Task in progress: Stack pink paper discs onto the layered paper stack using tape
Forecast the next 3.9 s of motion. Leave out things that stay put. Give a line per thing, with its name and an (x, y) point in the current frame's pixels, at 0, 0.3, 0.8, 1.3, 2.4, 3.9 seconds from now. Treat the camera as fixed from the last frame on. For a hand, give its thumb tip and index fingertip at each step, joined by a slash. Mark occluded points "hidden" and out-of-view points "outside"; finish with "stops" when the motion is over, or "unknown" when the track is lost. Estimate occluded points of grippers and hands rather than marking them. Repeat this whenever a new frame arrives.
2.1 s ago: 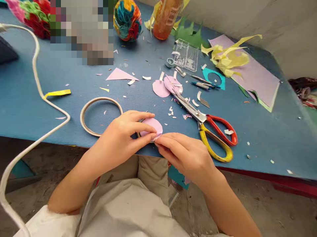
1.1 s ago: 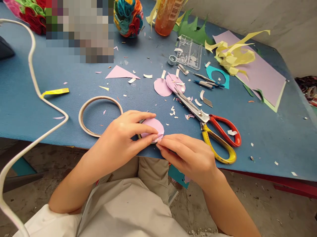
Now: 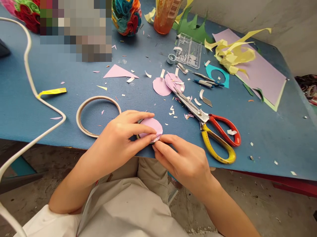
left hand: (154, 135)/(157, 135) (153, 134)/(156, 133) (154, 135)/(157, 134) (154, 135)/(157, 134) (152, 133)/(155, 133) (163, 138)/(150, 136)
right hand: (159, 145)/(153, 144) (158, 145)/(155, 144) (158, 146)/(155, 146) (158, 147)/(153, 144) (159, 147)/(159, 142) (176, 133)/(183, 140)

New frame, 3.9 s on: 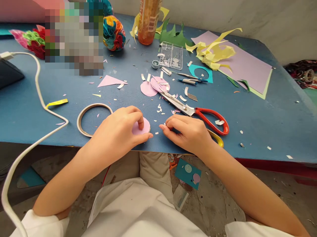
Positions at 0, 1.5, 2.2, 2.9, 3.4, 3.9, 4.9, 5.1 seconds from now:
red and yellow scissors: (192, 112) (192, 112) (194, 108) (189, 123) (223, 100) (222, 110) (208, 108) (205, 104)
roll of thin tape: (95, 120) (95, 120) (100, 123) (97, 119) (93, 118) (111, 126) hidden hidden
pink paper disc: (159, 84) (159, 84) (159, 84) (139, 90) (199, 55) (179, 89) (179, 89) (153, 88)
left hand: (150, 131)/(138, 131) (109, 123)/(113, 113) (100, 133)/(110, 107) (93, 133)/(94, 112) (101, 132)/(98, 110) (121, 140)/(122, 115) (149, 92)/(144, 71) (151, 77)/(147, 69)
right hand: (161, 126)/(169, 132) (161, 122)/(162, 124) (201, 122)/(205, 115) (185, 145)/(194, 126) (208, 115)/(217, 111) (212, 126)/(225, 118) (202, 129)/(218, 116) (199, 125)/(215, 114)

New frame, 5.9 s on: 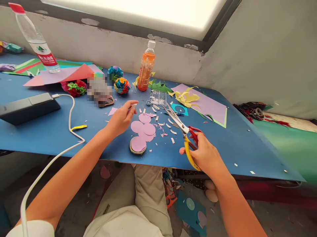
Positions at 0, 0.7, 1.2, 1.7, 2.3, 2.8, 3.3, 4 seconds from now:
red and yellow scissors: (186, 130) (155, 160) (150, 160) (152, 160) (157, 162) (158, 169) (174, 195) (180, 177)
roll of thin tape: hidden (109, 148) (109, 153) (109, 153) (95, 144) stops
small white piece of tape: hidden hidden hidden hidden hidden hidden (133, 169) (151, 187)
left hand: (136, 110)/(138, 104) (104, 168)/(109, 163) (101, 169)/(107, 169) (101, 168)/(108, 166) (121, 151)/(125, 144) (118, 158)/(123, 158) (126, 179)/(132, 167) (144, 201)/(150, 184)
right hand: (180, 146)/(188, 137) (157, 174)/(162, 160) (158, 169)/(157, 158) (161, 163)/(160, 158) (168, 165)/(171, 160) (169, 173)/(172, 169) (170, 198)/(164, 206) (154, 187)/(161, 186)

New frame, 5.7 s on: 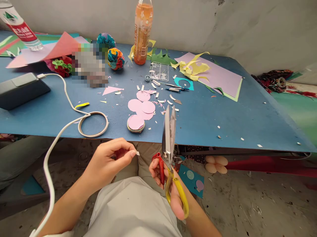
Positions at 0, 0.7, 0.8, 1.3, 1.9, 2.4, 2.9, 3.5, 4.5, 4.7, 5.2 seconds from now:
red and yellow scissors: (168, 161) (153, 180) (153, 179) (153, 180) (152, 180) (153, 180) (153, 180) hidden (186, 129) (166, 109) (141, 112)
small white piece of tape: (138, 153) (139, 148) (138, 147) (137, 147) (137, 150) (138, 150) (139, 151) (141, 151) (156, 141) (151, 128) hidden
left hand: (134, 150)/(134, 156) (135, 147)/(136, 152) (135, 147)/(135, 152) (134, 146)/(135, 151) (135, 150)/(137, 155) (136, 149)/(137, 154) (136, 150)/(136, 155) (139, 150)/(140, 155) (141, 140)/(147, 133) (139, 123)/(140, 121) (139, 123)/(140, 122)
right hand: (175, 219)/(153, 167) outside/(143, 172) outside/(142, 171) (147, 235)/(142, 171) (141, 220)/(142, 170) (137, 206)/(142, 174) (148, 194)/(146, 176) unknown

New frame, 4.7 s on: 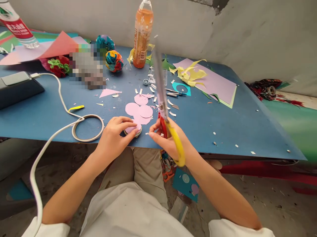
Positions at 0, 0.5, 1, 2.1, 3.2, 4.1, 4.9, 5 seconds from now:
red and yellow scissors: (163, 115) (138, 117) (129, 120) (157, 94) (169, 91) stops
left hand: (135, 128)/(137, 126) (135, 128)/(137, 127) (132, 132)/(136, 126) (134, 132)/(137, 132) (128, 131)/(132, 129) (129, 129)/(132, 130) stops
right hand: (149, 133)/(156, 128) (137, 130)/(143, 126) (135, 131)/(138, 125) (147, 107)/(156, 104) (155, 97)/(163, 101) (155, 97)/(162, 101) stops

